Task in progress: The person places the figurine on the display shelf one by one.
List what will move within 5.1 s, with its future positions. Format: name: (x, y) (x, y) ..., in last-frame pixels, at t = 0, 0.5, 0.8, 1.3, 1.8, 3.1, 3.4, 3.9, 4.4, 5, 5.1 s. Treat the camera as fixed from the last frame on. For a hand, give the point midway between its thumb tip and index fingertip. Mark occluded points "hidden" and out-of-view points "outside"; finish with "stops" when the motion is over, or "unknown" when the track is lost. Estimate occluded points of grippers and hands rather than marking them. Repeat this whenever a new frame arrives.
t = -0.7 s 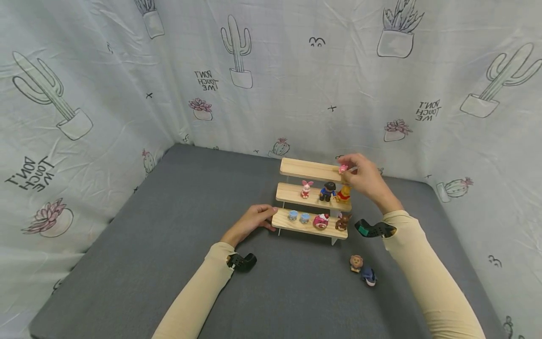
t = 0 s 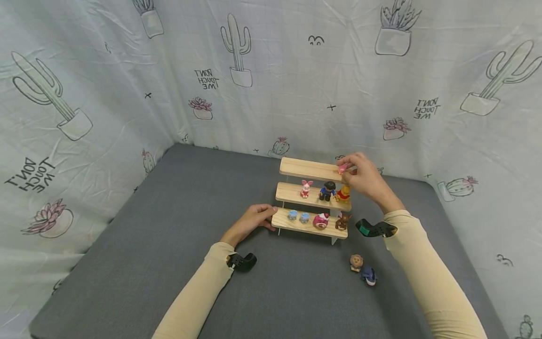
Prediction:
right hand: (340, 169) (342, 165) (347, 165) (353, 170) (361, 187) (359, 239) (353, 247) (351, 253) (348, 261) stops

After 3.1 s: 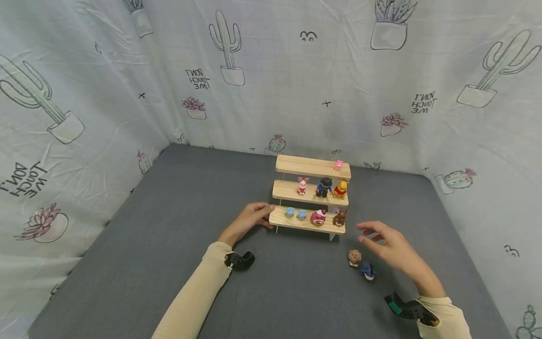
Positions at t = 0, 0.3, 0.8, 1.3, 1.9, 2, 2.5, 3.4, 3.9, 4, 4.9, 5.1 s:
beige round-headed figurine: (354, 257) (354, 257) (354, 257) (354, 256) (352, 255) (351, 253) (350, 247) (348, 228) (347, 214) (347, 211) (352, 184) (354, 176)
right hand: (357, 234) (351, 243) (349, 249) (346, 257) (346, 258) (346, 255) (344, 246) (343, 229) (344, 215) (344, 212) (351, 184) (352, 177)

